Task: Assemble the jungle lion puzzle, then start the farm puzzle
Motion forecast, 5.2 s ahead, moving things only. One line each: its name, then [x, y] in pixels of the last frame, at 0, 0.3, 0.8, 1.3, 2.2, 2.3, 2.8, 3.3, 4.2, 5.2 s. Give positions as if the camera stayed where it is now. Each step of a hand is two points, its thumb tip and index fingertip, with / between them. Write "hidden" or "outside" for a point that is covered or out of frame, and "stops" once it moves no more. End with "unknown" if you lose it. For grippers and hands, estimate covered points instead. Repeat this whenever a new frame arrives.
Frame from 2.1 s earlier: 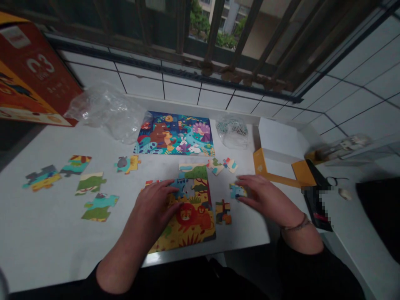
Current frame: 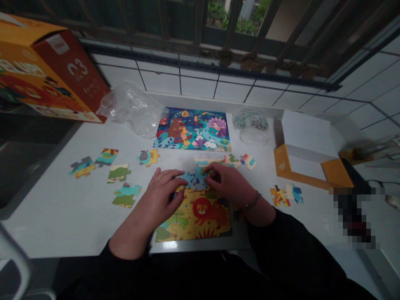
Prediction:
cream and blue puzzle piece: [295, 194] [295, 194] [295, 194] [273, 189] [233, 180] [217, 178] [188, 164] stops
left hand: [181, 192]/[187, 187] [181, 192]/[188, 187] [192, 195]/[197, 187] [198, 203]/[200, 183] [194, 207]/[198, 197] stops
right hand: [207, 180]/[205, 175] [205, 184]/[205, 177] [206, 183]/[205, 184] [268, 182]/[270, 182] [247, 184]/[249, 181] [223, 176]/[230, 174] [191, 164]/[193, 158] [190, 164]/[196, 161] [187, 171]/[187, 169] [247, 224]/[238, 205]

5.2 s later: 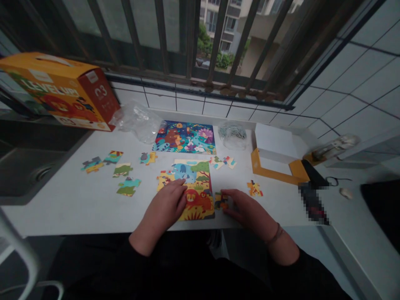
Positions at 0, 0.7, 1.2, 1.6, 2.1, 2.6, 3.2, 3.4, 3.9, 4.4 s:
yellow and orange edge puzzle piece: [221, 201] [204, 199] [203, 194] [205, 188] stops
cream, pink and teal puzzle piece: [229, 162] [229, 162] [229, 162] [229, 162] [229, 163] [228, 164] [169, 159] [166, 162] [168, 167] [168, 168]
left hand: [184, 196]/[187, 190] [184, 195]/[186, 192] [183, 196]/[185, 191] [183, 196]/[186, 190] [182, 198]/[187, 196] [184, 200]/[186, 202] [182, 202]/[185, 201] [182, 202]/[185, 200] [182, 205]/[186, 201] [182, 208]/[185, 207]
right hand: [227, 210]/[220, 195] [208, 204]/[203, 193] [206, 203]/[202, 196] [214, 185]/[212, 173] [227, 167]/[234, 158] [225, 164]/[228, 160] [170, 165]/[168, 162] [168, 167]/[163, 163] [169, 170]/[168, 166] [180, 175]/[170, 169]

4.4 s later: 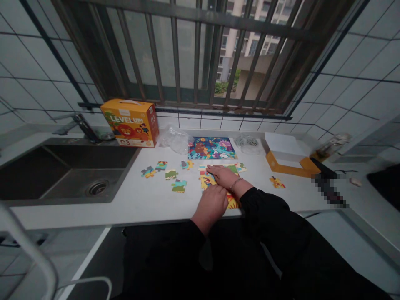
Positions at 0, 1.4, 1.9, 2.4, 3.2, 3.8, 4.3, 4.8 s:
cream and green puzzle piece: [241, 167] [243, 164] [210, 165] [198, 168] [199, 168] [200, 167] [196, 168] [196, 168]
left hand: [225, 197]/[227, 197] [221, 192]/[221, 190] [208, 159]/[207, 159] [195, 162]/[197, 162] [202, 170]/[202, 169] [202, 170]/[203, 169] [180, 162]/[185, 160] [181, 168]/[182, 161]
right hand: [214, 175]/[205, 171] [245, 159]/[245, 159] [214, 163]/[218, 164] [218, 162]/[219, 164] [218, 164]/[218, 166] [218, 165]/[218, 167] [226, 177]/[224, 176] [242, 194]/[239, 187]

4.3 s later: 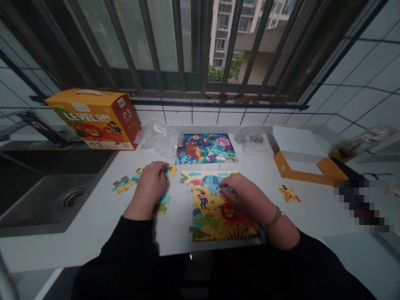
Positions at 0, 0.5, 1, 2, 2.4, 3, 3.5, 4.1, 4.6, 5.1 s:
green treetop puzzle piece: [150, 187] [150, 187] [150, 187] [150, 187] [150, 187] [150, 187] [151, 192] [168, 188] [178, 180] [172, 180]
left hand: [162, 172]/[169, 167] [164, 178]/[166, 169] [139, 178]/[143, 168] [148, 199]/[150, 192] [149, 199]/[149, 192] [149, 198]/[148, 193] [151, 198]/[148, 189] [168, 194]/[163, 188] [176, 186]/[175, 177] [163, 180]/[161, 173]
right hand: [221, 192]/[218, 191] [242, 215]/[239, 205] [248, 213]/[245, 207] [247, 212]/[242, 208] [244, 216]/[237, 206] [246, 215]/[240, 212] [264, 207]/[255, 206] [255, 207]/[253, 210] stops

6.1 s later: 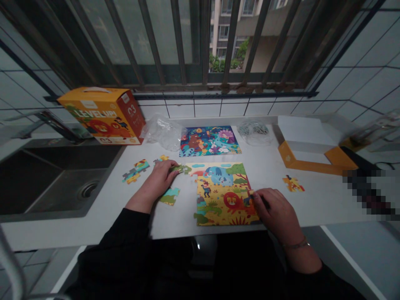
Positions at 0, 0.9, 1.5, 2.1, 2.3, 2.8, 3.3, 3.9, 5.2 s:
green treetop puzzle piece: [179, 169] [181, 168] [183, 168] [183, 167] [184, 168] [190, 171] [187, 172] stops
left hand: [178, 171]/[178, 168] [182, 175]/[186, 172] [185, 176]/[187, 170] [187, 178]/[189, 170] [186, 177]/[189, 171] [184, 175]/[188, 175] [158, 169]/[160, 165] [128, 179]/[129, 167] [140, 170]/[142, 168]
right hand: [253, 196]/[254, 201] [253, 195]/[254, 201] [254, 195]/[254, 199] [242, 218]/[236, 215] [244, 217]/[238, 215] [277, 194]/[276, 189] [288, 185]/[293, 184] [289, 187]/[292, 186] [264, 202]/[263, 195]

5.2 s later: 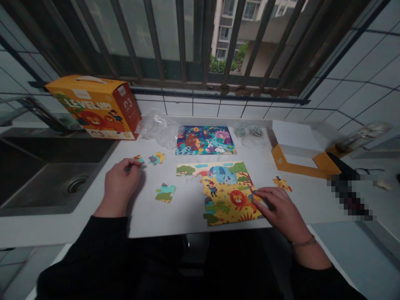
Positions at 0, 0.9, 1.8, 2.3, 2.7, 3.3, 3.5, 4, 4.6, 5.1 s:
gray, teal and yellow puzzle piece: hidden [123, 172] [145, 172] stops
yellow giraffe puzzle piece: [282, 184] [281, 184] [241, 179] [195, 168] [197, 181] stops
left hand: [133, 167]/[136, 164] [108, 169]/[108, 162] [143, 169]/[142, 173] [189, 164]/[188, 160] [185, 168]/[185, 170] [189, 177]/[190, 178] [191, 178]/[191, 177] stops
right hand: [256, 202]/[256, 195] [281, 190]/[287, 187] [239, 185]/[244, 167] [199, 177]/[197, 162] [200, 189]/[202, 183] [200, 192]/[201, 183] [200, 190]/[199, 180] [200, 190]/[198, 181] [200, 185]/[199, 184] [206, 178]/[200, 181]

